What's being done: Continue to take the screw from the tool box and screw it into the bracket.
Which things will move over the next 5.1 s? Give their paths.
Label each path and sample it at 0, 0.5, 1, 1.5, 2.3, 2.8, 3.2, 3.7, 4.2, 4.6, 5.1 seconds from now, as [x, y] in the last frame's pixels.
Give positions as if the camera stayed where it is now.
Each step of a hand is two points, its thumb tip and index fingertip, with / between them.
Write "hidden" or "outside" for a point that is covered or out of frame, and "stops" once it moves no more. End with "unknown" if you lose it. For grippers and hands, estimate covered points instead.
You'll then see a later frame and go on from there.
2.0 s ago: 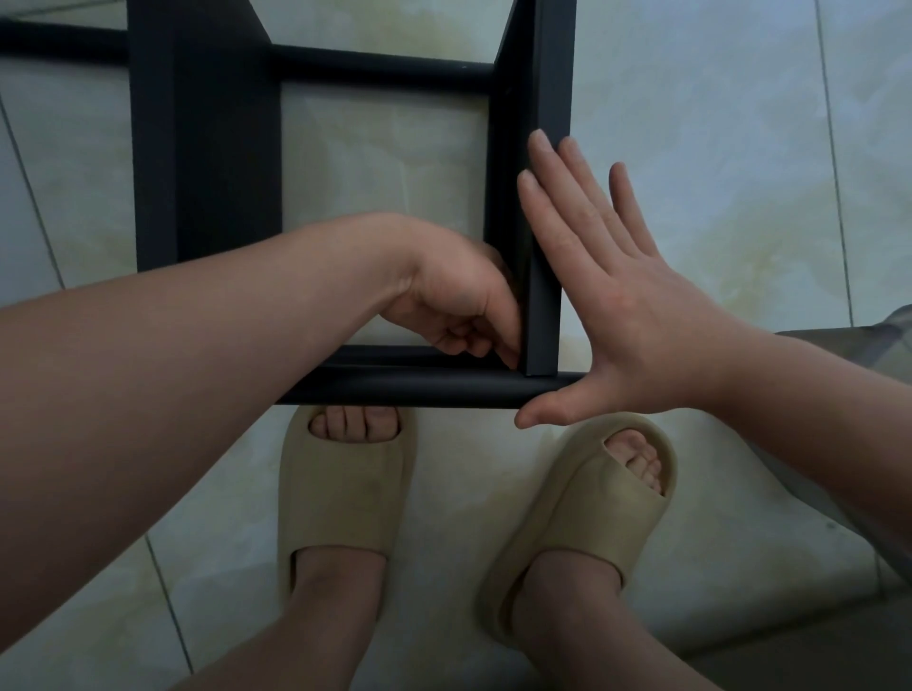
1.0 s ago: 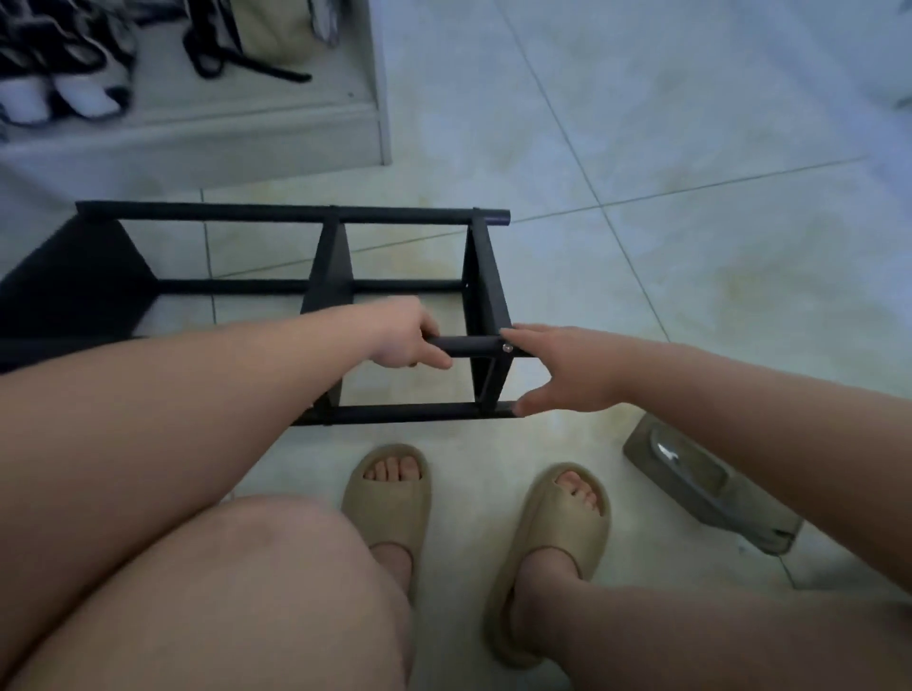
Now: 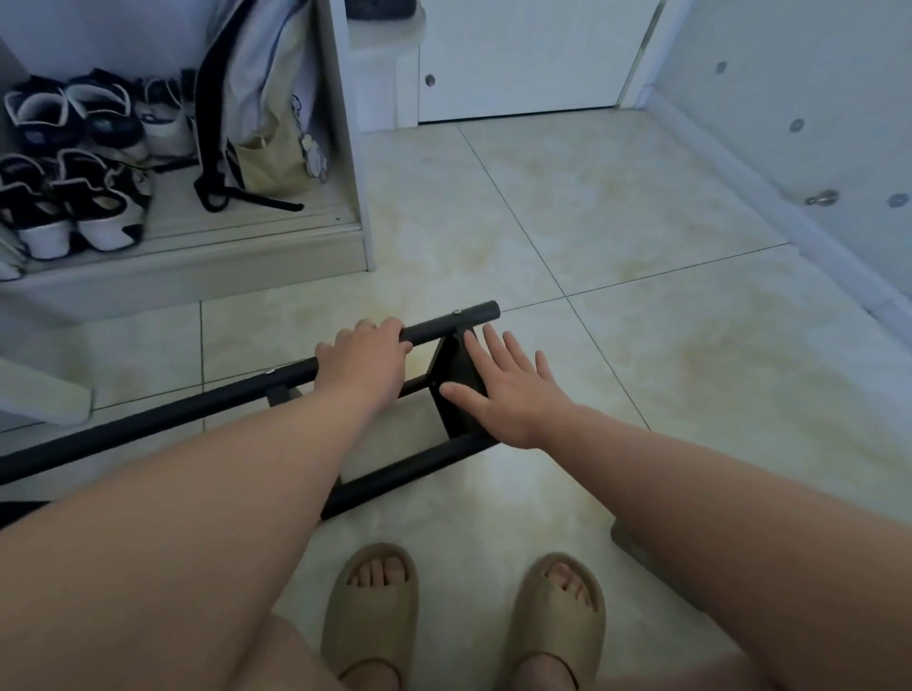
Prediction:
black three-tier shelf rack: [289, 420] [310, 426] [306, 400] [306, 400] [306, 400] [306, 400] [306, 400] [298, 401] [296, 392] stops
small silver screw: hidden hidden hidden hidden hidden [697, 467] [599, 421] [531, 447] [523, 440] stops
left hand: [404, 334]/[395, 334] [437, 384]/[416, 333] [590, 468]/[567, 394] [682, 507]/[669, 459] [649, 511]/[633, 514] [597, 455]/[603, 468] [500, 427]/[513, 445] [463, 396]/[453, 409] [492, 410]/[489, 427] [498, 406]/[491, 432] [498, 403]/[489, 432]
right hand: [444, 384]/[468, 329] [473, 395]/[497, 333] [681, 488]/[711, 417] [703, 540]/[699, 517] [683, 584]/[670, 567] [728, 483]/[712, 479] [625, 439]/[612, 454] [561, 448]/[541, 456] [543, 451]/[545, 448] [540, 445]/[543, 444] [536, 454]/[536, 454]

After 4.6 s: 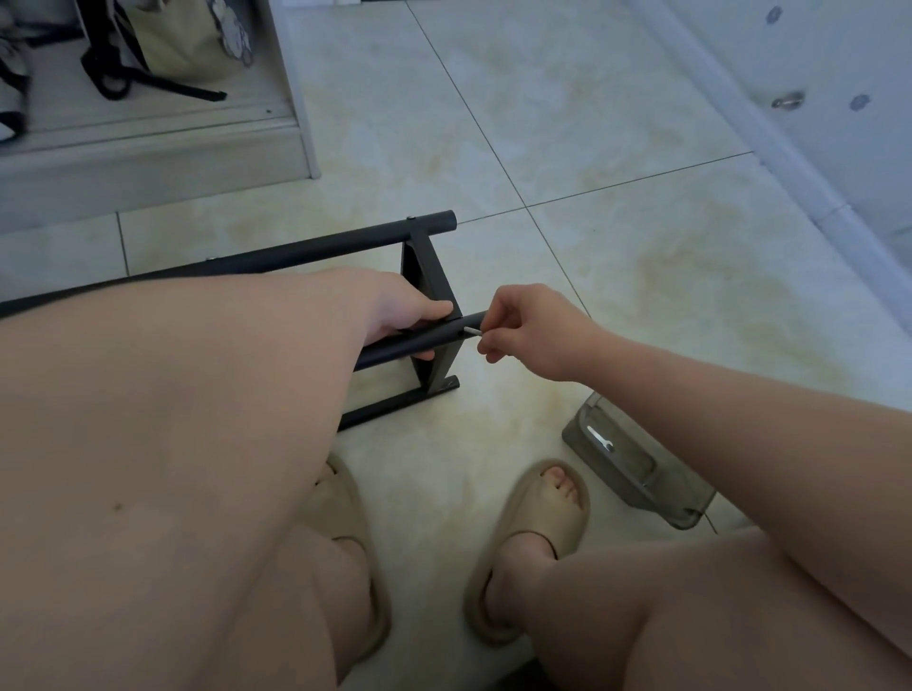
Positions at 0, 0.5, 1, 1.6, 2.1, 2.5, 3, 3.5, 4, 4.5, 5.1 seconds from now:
black three-tier shelf rack: [242, 311] [243, 311] [237, 315] [235, 318] [236, 321] [238, 313] [378, 309] stops
left hand: [449, 306]/[444, 335] [450, 304]/[443, 335] [451, 306]/[443, 334] [452, 305]/[443, 333] [453, 308]/[444, 334] [435, 296]/[420, 318] [612, 353]/[600, 360] [599, 409]/[577, 395] [597, 401]/[587, 402] [577, 373]/[554, 388] [471, 297]/[510, 356]
right hand: [489, 340]/[492, 337] [486, 349]/[485, 347] [478, 341]/[473, 344] [473, 340]/[471, 342] [466, 339]/[478, 335] [464, 332]/[496, 339] [625, 403]/[636, 340] [619, 435]/[617, 406] [607, 463]/[601, 452] [652, 398]/[651, 394] [515, 364]/[500, 351]

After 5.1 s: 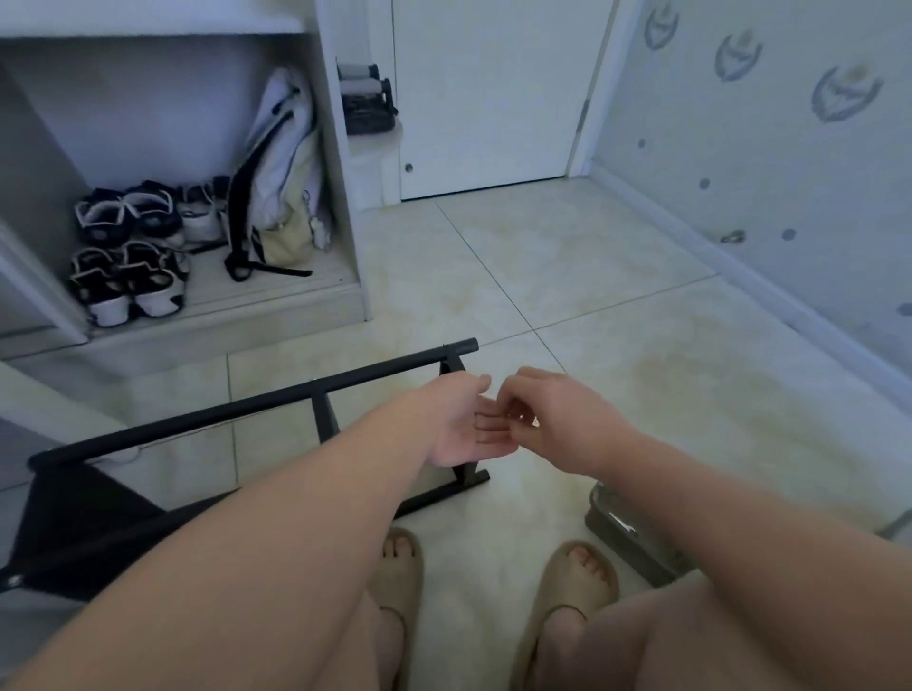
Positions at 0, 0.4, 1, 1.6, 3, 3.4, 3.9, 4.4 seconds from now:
black three-tier shelf rack: [326, 435] [327, 433] [336, 463] [308, 540] [312, 531] [313, 527] [310, 526] [311, 512]
small silver screw: [485, 423] [485, 423] [495, 463] [467, 662] hidden hidden hidden hidden
small metal nut: [516, 419] hidden hidden hidden hidden hidden [436, 598] hidden
left hand: [484, 384]/[512, 421] [444, 418]/[431, 429] [421, 472]/[437, 470] [385, 637]/[404, 632] [432, 598]/[436, 604] [417, 613]/[439, 606] [434, 581]/[443, 601] [418, 586]/[436, 585]
right hand: [513, 420]/[503, 414] [489, 410]/[482, 394] [494, 460]/[478, 409] [462, 663]/[481, 563] outside/[484, 546] outside/[483, 546] outside/[482, 538] [439, 682]/[479, 533]

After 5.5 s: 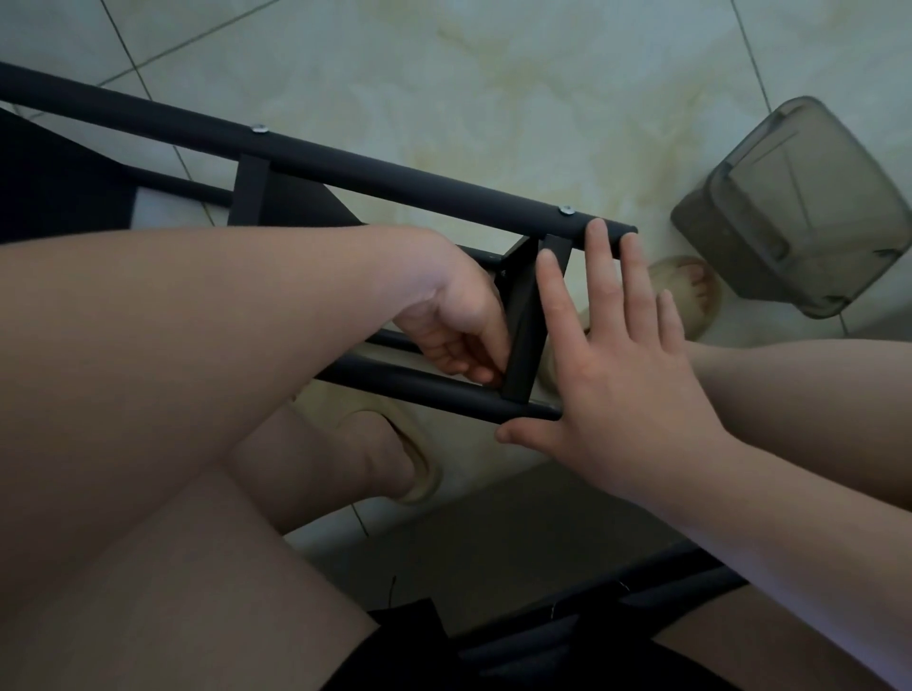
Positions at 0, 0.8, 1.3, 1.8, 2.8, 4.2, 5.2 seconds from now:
right hand: [491, 435]/[552, 249] [487, 431]/[549, 245] [486, 433]/[557, 224] stops

